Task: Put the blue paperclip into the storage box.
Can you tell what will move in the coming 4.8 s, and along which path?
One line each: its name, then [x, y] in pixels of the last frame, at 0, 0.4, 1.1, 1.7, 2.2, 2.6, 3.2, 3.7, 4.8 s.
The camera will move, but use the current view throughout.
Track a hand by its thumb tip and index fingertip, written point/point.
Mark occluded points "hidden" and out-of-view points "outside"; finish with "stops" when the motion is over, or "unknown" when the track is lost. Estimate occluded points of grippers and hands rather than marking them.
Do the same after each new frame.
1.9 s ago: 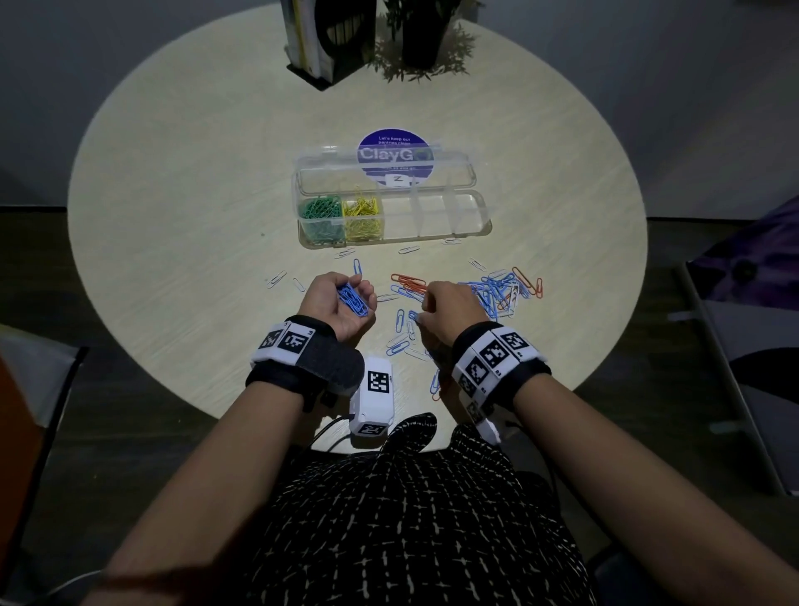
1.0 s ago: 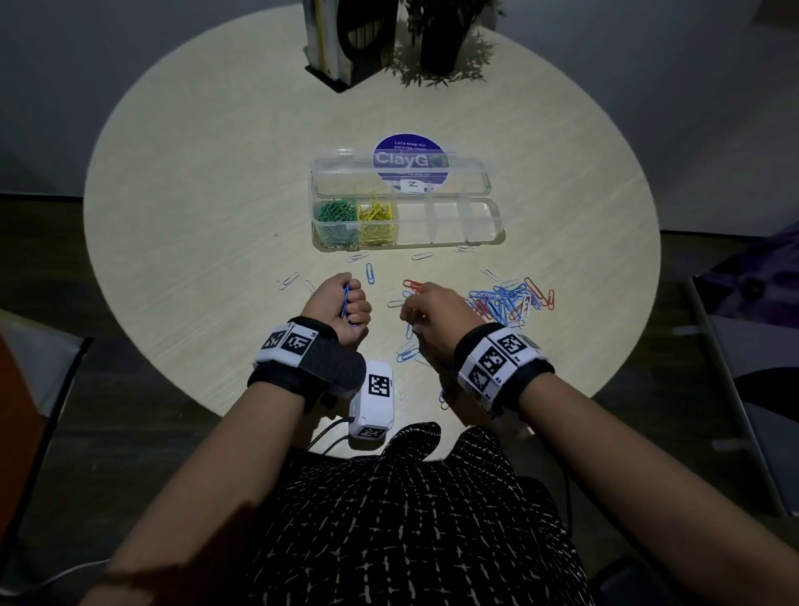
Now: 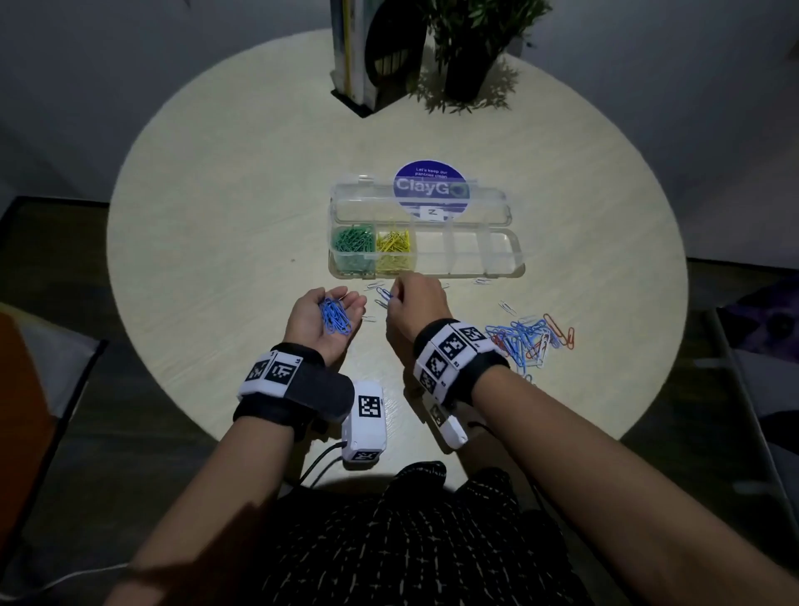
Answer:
bunch of blue paperclips: [335, 315] [380, 315] [409, 279] [431, 252] stops
bunch of blue paperclips: hidden hidden hidden hidden hidden hidden [476, 320] [436, 322] [425, 329]
left hand: [326, 292]/[348, 290] [382, 284]/[394, 295] [448, 198]/[436, 216] [505, 235]/[498, 251] [500, 340]/[499, 336] [525, 360]/[515, 337] [475, 296]/[487, 309] [442, 307]/[448, 321] [426, 302]/[431, 315]
right hand: [399, 295]/[393, 298] [409, 288]/[414, 279] [551, 329]/[548, 329] [528, 333]/[518, 337] [529, 338]/[524, 337] [558, 337]/[555, 335] [552, 323]/[539, 315] [518, 347]/[515, 349] [472, 304]/[478, 302]

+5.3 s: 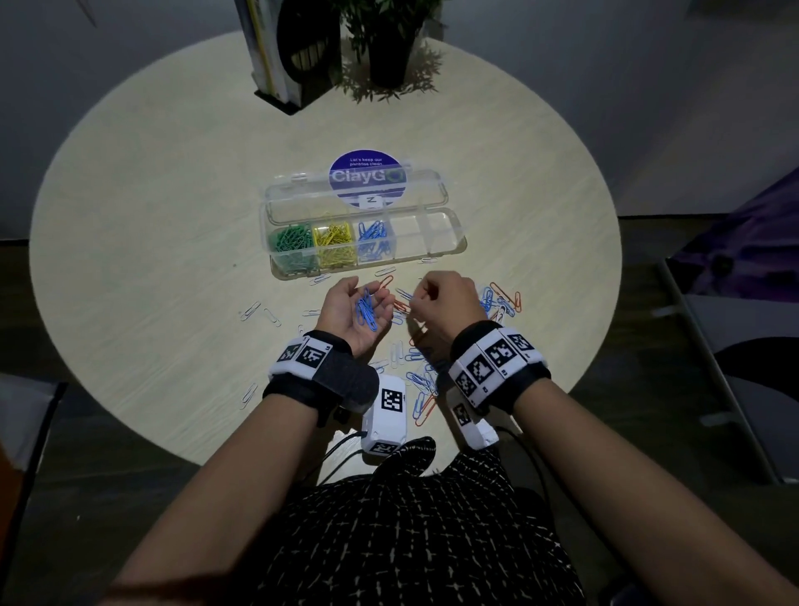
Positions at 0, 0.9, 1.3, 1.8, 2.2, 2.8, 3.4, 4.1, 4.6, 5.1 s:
bunch of blue paperclips: [366, 310] [323, 334] [326, 339] [319, 335] [323, 332] [381, 334] [354, 336] [369, 340] [395, 330] [396, 326]
left hand: [357, 280]/[378, 286] [312, 307]/[335, 306] [324, 306]/[326, 319] [322, 305]/[319, 318] [324, 301]/[324, 312] [375, 301]/[395, 312] [361, 312]/[359, 325] [367, 313]/[379, 317] [399, 305]/[402, 310] [400, 305]/[404, 308]
right hand: [419, 297]/[416, 301] [393, 313]/[392, 315] [374, 328]/[376, 327] [383, 362]/[374, 370] [433, 303]/[441, 303] [402, 301]/[408, 298] [432, 340]/[426, 346] [420, 331]/[416, 330] [493, 312]/[492, 316] [492, 324]/[493, 328]

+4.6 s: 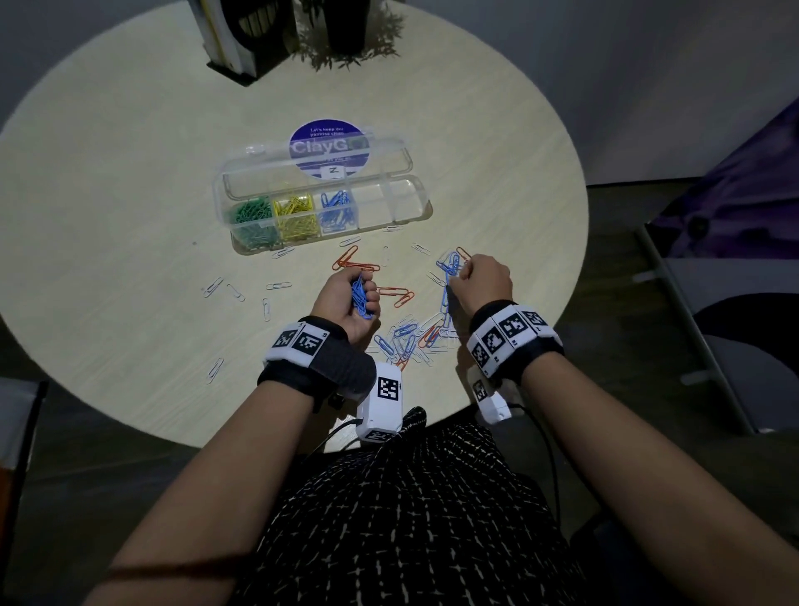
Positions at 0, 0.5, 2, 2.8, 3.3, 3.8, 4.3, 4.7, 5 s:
bunch of blue paperclips: [360, 297] [361, 294] [349, 296] [356, 313] [340, 317] [337, 320] [355, 327] [375, 323] [380, 329]
left hand: [363, 274]/[364, 277] [365, 273]/[367, 275] [352, 274]/[353, 279] [358, 285]/[378, 285] [337, 281]/[343, 297] [342, 282]/[345, 298] [352, 291]/[370, 302] [387, 297]/[385, 307] [392, 300]/[390, 316]
right hand: [458, 276]/[457, 279] [459, 288]/[458, 291] [409, 313]/[402, 314] [363, 289]/[368, 283] [388, 332]/[387, 335] [392, 358]/[385, 358] [393, 309]/[395, 308] [466, 331]/[456, 336] [432, 344]/[434, 351]

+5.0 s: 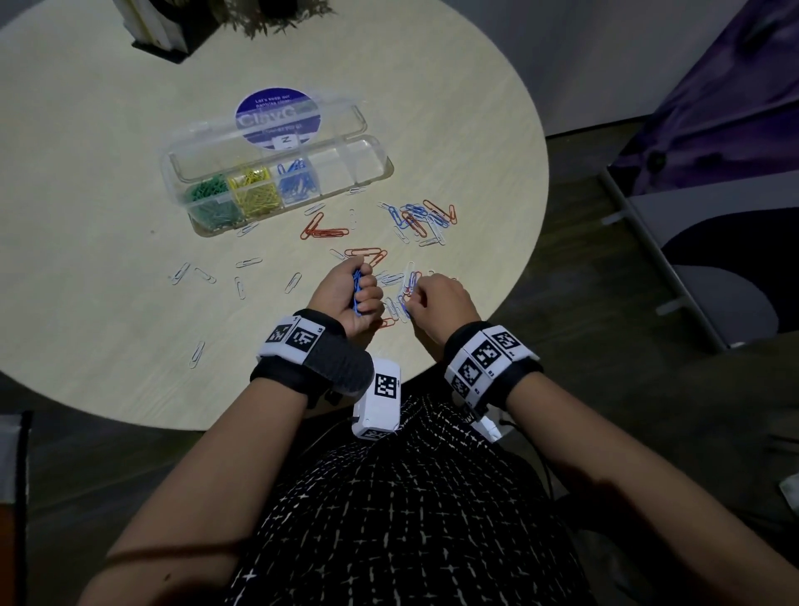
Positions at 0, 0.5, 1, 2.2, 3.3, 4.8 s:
bunch of blue paperclips: [357, 289] [354, 292] [345, 291] hidden [295, 172] [295, 172]
left hand: [365, 258]/[364, 272] [362, 261]/[362, 273] [352, 260]/[351, 273] [278, 101]/[294, 126] [378, 191]/[369, 203] [374, 219]/[379, 222]
right hand: [411, 296]/[415, 304] [421, 272]/[423, 277] [418, 304]/[410, 302] [436, 209]/[434, 212] [429, 206]/[419, 209] [446, 218]/[446, 224]

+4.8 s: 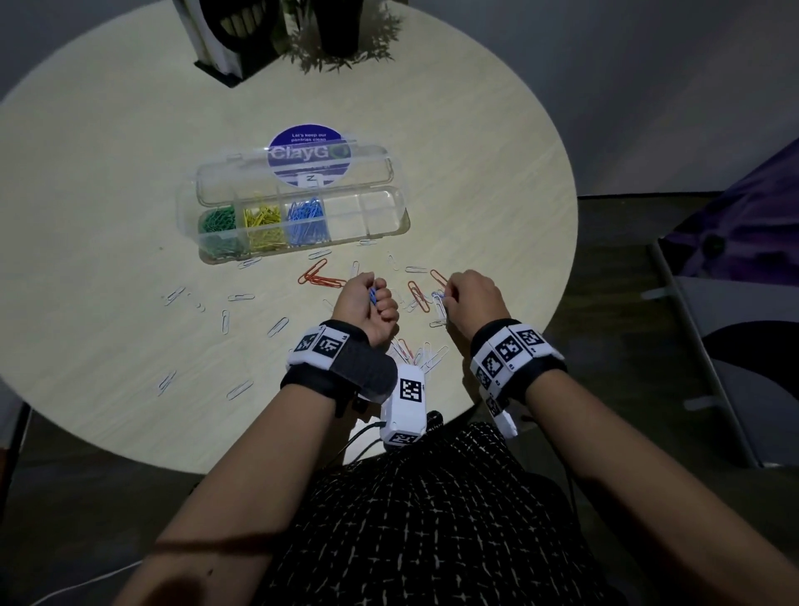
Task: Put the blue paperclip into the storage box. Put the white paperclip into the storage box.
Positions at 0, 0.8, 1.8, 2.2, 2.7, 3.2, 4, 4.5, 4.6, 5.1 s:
bunch of white paperclips: hidden hidden hidden hidden hidden hidden [297, 276] [170, 311] [146, 317] [106, 328]
left hand: [375, 277]/[375, 287] [370, 257]/[373, 268] [276, 153]/[303, 187] [303, 174]/[303, 181] [325, 232]/[326, 244] [314, 263]/[309, 249] [278, 258]/[306, 254] [177, 293]/[164, 306] [153, 300]/[143, 308] [108, 303]/[101, 305]
right hand: [449, 290]/[450, 294] [388, 263]/[387, 266] [396, 261]/[396, 258] [387, 243]/[380, 242] [375, 256]/[374, 258] [371, 267]/[359, 267] [297, 247]/[298, 243] [255, 266]/[252, 264] [258, 269]/[254, 270] [254, 275]/[253, 280]

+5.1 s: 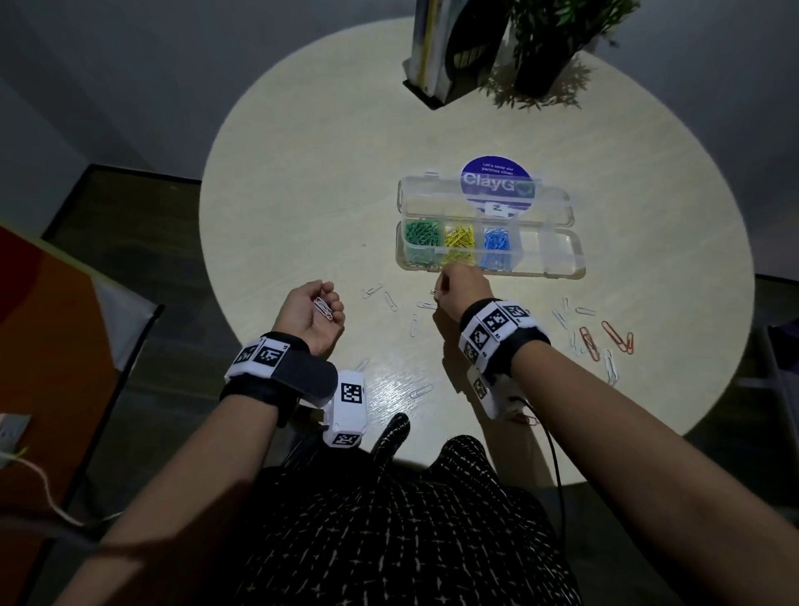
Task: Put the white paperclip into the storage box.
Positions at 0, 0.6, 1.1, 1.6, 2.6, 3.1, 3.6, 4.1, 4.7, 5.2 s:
bunch of white paperclips: [323, 307] [330, 316] [318, 315] [307, 312] [318, 321] [326, 329] [336, 328] [360, 343] [362, 331] [379, 349]
left hand: [324, 285]/[331, 288] [323, 288]/[352, 289] [327, 297]/[320, 307] [307, 291]/[312, 297] [331, 297]/[325, 310] [338, 304]/[335, 314] [341, 305]/[352, 314] [379, 317]/[370, 332] [375, 319]/[365, 332] [385, 323]/[401, 333]
right hand: [445, 288]/[439, 292] [410, 300]/[409, 296] [394, 288]/[401, 292] [379, 284]/[370, 282] [363, 363]/[355, 355] [412, 322]/[424, 312] [408, 333]/[415, 314] [455, 343]/[453, 340] [461, 350]/[456, 341] [464, 347]/[460, 340]

